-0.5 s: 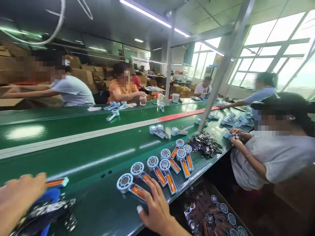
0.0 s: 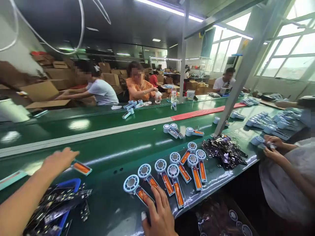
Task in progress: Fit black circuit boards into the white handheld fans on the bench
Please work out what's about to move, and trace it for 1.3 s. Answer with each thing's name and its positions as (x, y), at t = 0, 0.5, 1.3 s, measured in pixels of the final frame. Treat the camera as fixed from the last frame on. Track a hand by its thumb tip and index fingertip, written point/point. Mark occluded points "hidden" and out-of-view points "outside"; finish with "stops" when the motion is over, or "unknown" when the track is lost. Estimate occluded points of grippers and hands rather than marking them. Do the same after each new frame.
white handheld fan with orange battery: (78, 166) (123, 204) (126, 200)
left hand: (70, 150)/(82, 152) (104, 208)/(128, 184) (83, 212)/(95, 202)
right hand: (152, 217)/(145, 195) (153, 197)/(142, 184) (135, 214)/(125, 202)

